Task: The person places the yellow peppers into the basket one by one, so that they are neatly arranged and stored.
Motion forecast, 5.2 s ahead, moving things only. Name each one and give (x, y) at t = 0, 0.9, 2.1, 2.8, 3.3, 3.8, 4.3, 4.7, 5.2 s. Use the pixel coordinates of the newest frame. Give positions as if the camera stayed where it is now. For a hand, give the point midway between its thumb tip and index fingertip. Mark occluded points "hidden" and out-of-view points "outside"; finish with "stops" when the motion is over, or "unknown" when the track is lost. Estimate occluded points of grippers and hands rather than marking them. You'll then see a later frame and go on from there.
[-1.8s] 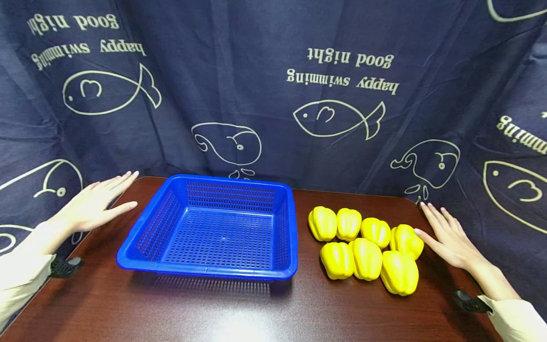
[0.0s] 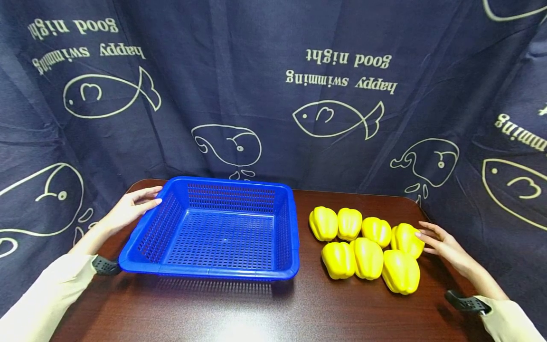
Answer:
yellow bell pepper: (408, 240) (407, 240) hidden hidden (398, 216) (383, 211) (365, 205) (349, 203) (328, 205)

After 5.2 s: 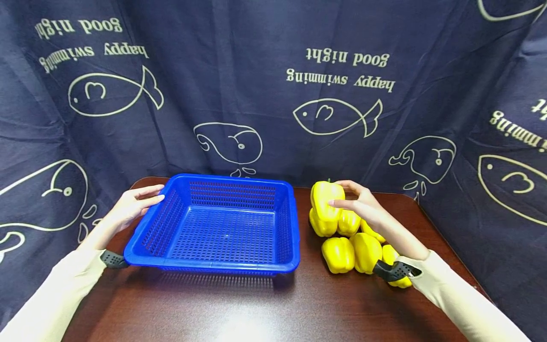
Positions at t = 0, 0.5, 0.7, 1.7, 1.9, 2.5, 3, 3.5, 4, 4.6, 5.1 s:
yellow bell pepper: (327, 200) (305, 198) (294, 197) (257, 198) (248, 202) (224, 207) (212, 208) (204, 208) (199, 211) (194, 210) (192, 210)
right hand: (333, 193) (310, 191) (299, 190) (261, 191) (251, 195) (226, 201) (213, 201) (205, 201) (200, 204) stops

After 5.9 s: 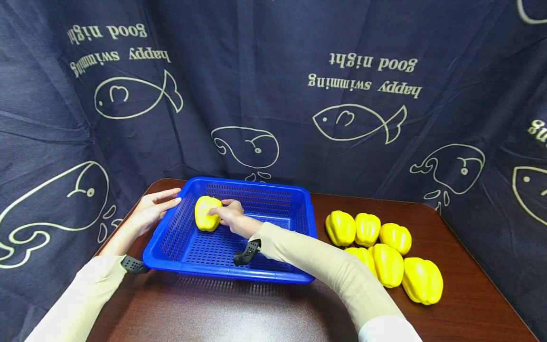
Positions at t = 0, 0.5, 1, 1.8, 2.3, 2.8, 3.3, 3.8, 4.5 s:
right hand: (213, 210) (214, 208) (218, 203) (234, 190) (247, 186) (267, 186) (287, 191) (306, 197) (337, 206)

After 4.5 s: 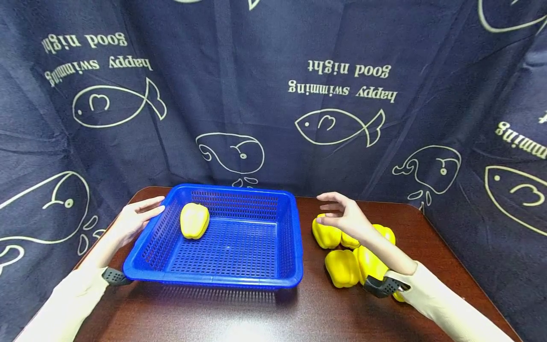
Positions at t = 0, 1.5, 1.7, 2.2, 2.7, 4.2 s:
right hand: (319, 209) (382, 232) (388, 235) (401, 242) (412, 248) unknown

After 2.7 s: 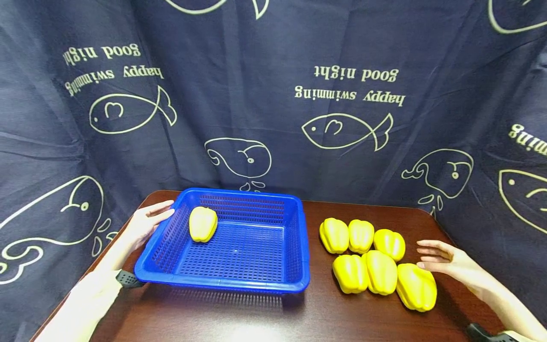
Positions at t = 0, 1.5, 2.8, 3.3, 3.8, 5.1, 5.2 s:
yellow bell pepper: (416, 287) hidden hidden hidden (383, 247) (302, 213) (298, 212)

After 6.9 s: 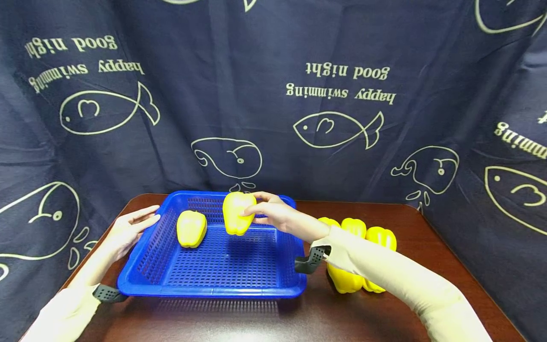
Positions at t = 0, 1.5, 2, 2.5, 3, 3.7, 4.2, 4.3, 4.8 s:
yellow bell pepper: (238, 213) (220, 225) (221, 228) stops
right hand: (243, 206) (226, 218) (226, 223) (224, 223) (223, 223) (225, 223) (224, 219) (224, 219) (235, 209)

